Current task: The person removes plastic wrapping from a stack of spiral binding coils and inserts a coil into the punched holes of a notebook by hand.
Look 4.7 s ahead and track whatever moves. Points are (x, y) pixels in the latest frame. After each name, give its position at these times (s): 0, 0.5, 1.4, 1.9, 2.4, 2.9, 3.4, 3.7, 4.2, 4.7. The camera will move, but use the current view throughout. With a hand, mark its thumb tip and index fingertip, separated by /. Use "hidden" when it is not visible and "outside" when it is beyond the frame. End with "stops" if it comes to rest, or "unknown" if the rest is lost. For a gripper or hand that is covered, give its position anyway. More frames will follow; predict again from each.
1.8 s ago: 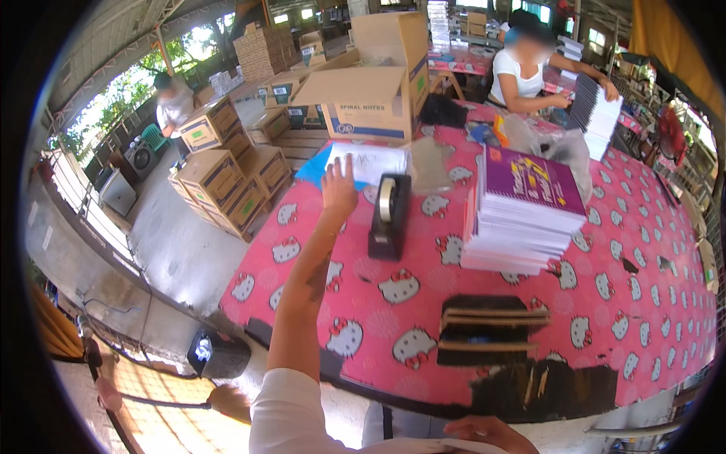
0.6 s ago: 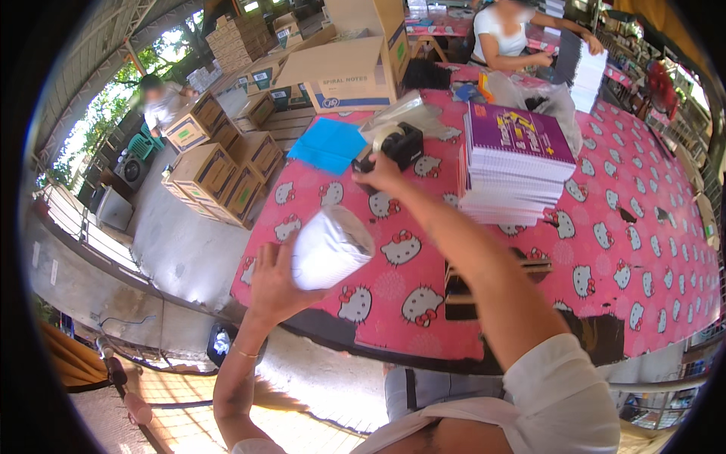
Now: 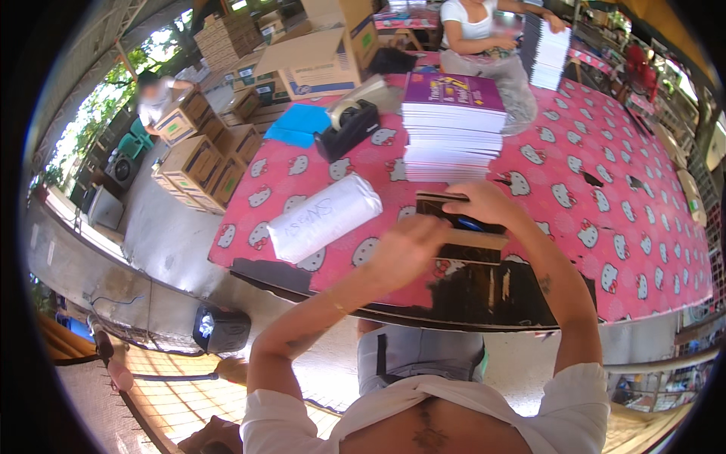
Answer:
blue-handled cutting pliers: (468, 224) (431, 230) (295, 221) (293, 218) (302, 204) (297, 213) (291, 210) (278, 209) (265, 236) hidden
black and brown cardboard holder: (463, 228) (509, 229) (508, 221) stops
left hand: (429, 242)/(439, 220) (414, 245)/(418, 231) (298, 237)/(290, 220) (285, 212)/(285, 201) (314, 210)/(299, 198) (300, 213)/(300, 218) (289, 207)/(289, 213) (289, 212)/(289, 217) (293, 213)/(281, 209) (306, 200)/(312, 201)
right hand: (444, 210)/(450, 202) (503, 197)/(504, 193) (348, 253)/(352, 207) (348, 257)/(361, 209) (341, 258)/(363, 213) (342, 258)/(364, 213) (339, 259)/(359, 214) (339, 261)/(358, 215) (344, 257)/(365, 213) (337, 260)/(356, 217)

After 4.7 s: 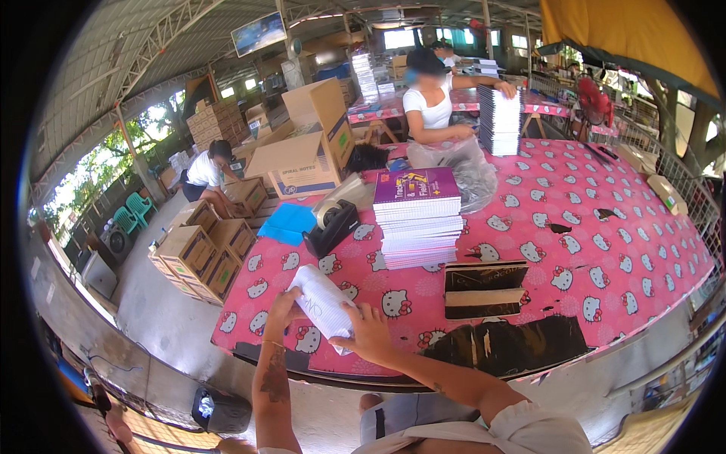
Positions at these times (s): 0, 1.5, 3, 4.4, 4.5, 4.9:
bundle of black spiral coils: (324, 306) (364, 297) (379, 316) (380, 307) (389, 301) (394, 279)
white paper wrapper: (324, 306) (369, 303) (381, 332) (393, 339) (397, 339) (394, 318)
torn strip of white paper: hidden hidden hidden (317, 252) (295, 272) (322, 318)
left hand: (301, 291)/(306, 292) (309, 280)/(309, 274) (346, 308)/(338, 306) (302, 259)/(294, 257) (303, 278)/(297, 276) (296, 291)/(286, 286)
right hand: (332, 341)/(346, 304) (374, 329)/(389, 272) (381, 328)/(381, 276) (382, 341)/(387, 267) (387, 335)/(397, 267) (390, 299)/(405, 256)

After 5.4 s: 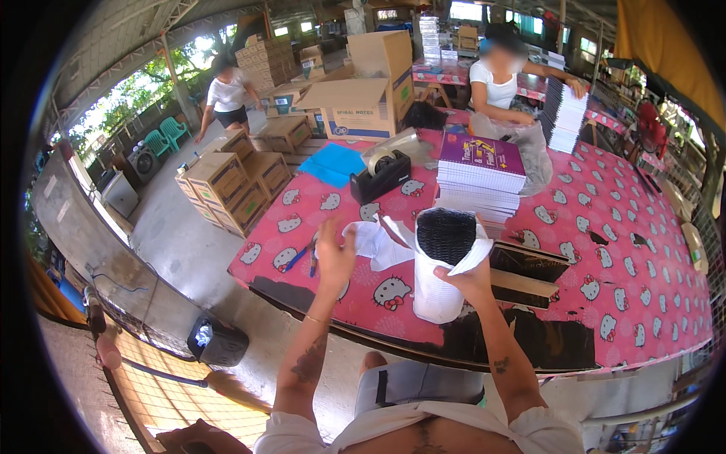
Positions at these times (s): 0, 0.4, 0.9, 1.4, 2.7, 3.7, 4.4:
bundle of black spiral coils: (445, 247) (443, 255) (430, 252) (440, 252) (468, 256) (456, 256) (452, 248)
torn strip of white paper: (374, 243) (354, 242) stops
left hand: (356, 232)/(344, 218) (450, 276)/(451, 213) (429, 209)/(432, 211) (376, 218)/(387, 222) (418, 275)/(407, 267) (428, 282)/(424, 281) (413, 278)/(413, 264)
right hand: (435, 272)/(464, 220) (472, 228)/(464, 209) (428, 200)/(419, 181) (431, 276)/(458, 227) (461, 254)/(455, 213) (452, 260)/(451, 220) (440, 230)/(444, 204)

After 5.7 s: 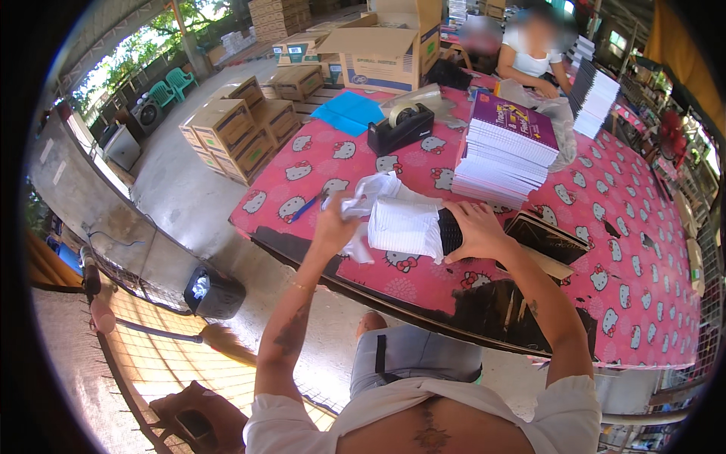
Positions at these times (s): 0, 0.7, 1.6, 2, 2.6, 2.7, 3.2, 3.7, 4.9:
bundle of black spiral coils: (442, 232) (458, 234) (456, 233) (461, 240) (445, 237) (442, 237) (437, 235) (435, 238) (402, 204)
white paper wrapper: (403, 227) (419, 230) (425, 229) (413, 226) (399, 221) (399, 219) (400, 210) (395, 213) (310, 141)
left hand: (358, 216)/(347, 200) (339, 232)/(335, 225) (411, 242)/(411, 217) (449, 251)/(443, 238) (356, 251)/(348, 243) (335, 244)/(327, 237) (383, 217)/(372, 192) (401, 211)/(392, 196) (255, 142)/(237, 143)
right hand: (451, 264)/(447, 202) (466, 266)/(457, 206) (453, 267)/(452, 206) (457, 267)/(452, 206) (459, 262)/(452, 206) (458, 262)/(451, 206) (459, 260)/(452, 197) (455, 265)/(454, 206) (425, 232)/(420, 180)

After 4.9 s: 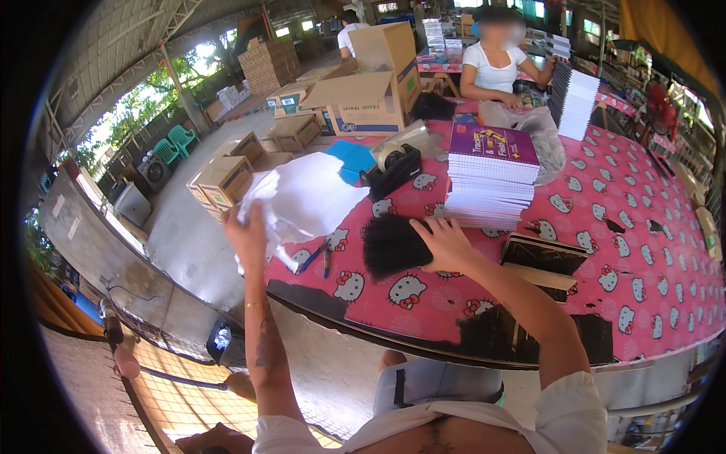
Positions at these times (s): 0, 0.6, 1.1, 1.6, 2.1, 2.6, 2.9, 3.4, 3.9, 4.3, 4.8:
bundle of black spiral coils: (397, 245) (379, 219) (392, 225) stops
white paper wrapper: (304, 199) (294, 278) (312, 282) (458, 275) (505, 275) (518, 276) (491, 281) (483, 278) (476, 282) (482, 280) (472, 275)
left hand: (255, 205)/(239, 207) (240, 288)/(226, 290) (255, 296)/(244, 296) (420, 271)/(422, 276) (403, 276)/(401, 280) (462, 315)/(458, 300) (429, 273)/(410, 252) (487, 302)/(489, 281) (453, 328)/(423, 287) (437, 324)/(421, 282) (476, 289)/(451, 268)
right hand: (425, 268)/(411, 220) (401, 231)/(384, 202) (413, 280)/(419, 250) (483, 296)/(449, 282) (514, 288)/(523, 276) (524, 294)/(534, 282) (507, 299)/(524, 282) (493, 298)/(497, 283) (496, 288)/(495, 272) (501, 289)/(504, 273) (476, 301)/(478, 285)

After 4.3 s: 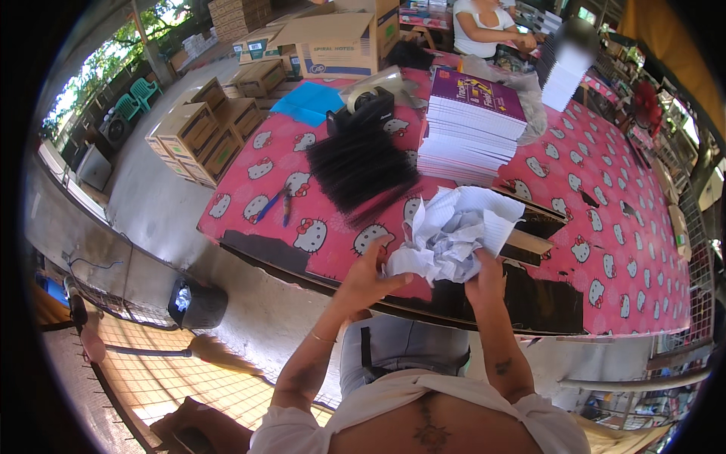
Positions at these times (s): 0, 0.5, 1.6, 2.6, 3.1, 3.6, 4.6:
bundle of black spiral coils: (361, 170) (361, 170) (361, 170) (361, 170) (361, 170) (361, 170) (333, 177)
white paper wrapper: (456, 234) (446, 227) (444, 242) (396, 240) (127, 302) hidden hidden
left hand: (406, 279)/(389, 232) (452, 243)/(426, 218) (430, 271)/(433, 237) (440, 290)/(434, 266) (141, 293)/(104, 287) (343, 125)/(316, 126) (376, 205)/(376, 210)
right hand: (475, 246)/(477, 228) (449, 256)/(450, 239) (453, 257)/(445, 240) (474, 249)/(455, 230) (391, 246)/(381, 233) (409, 195)/(410, 205) (323, 148)/(330, 135)

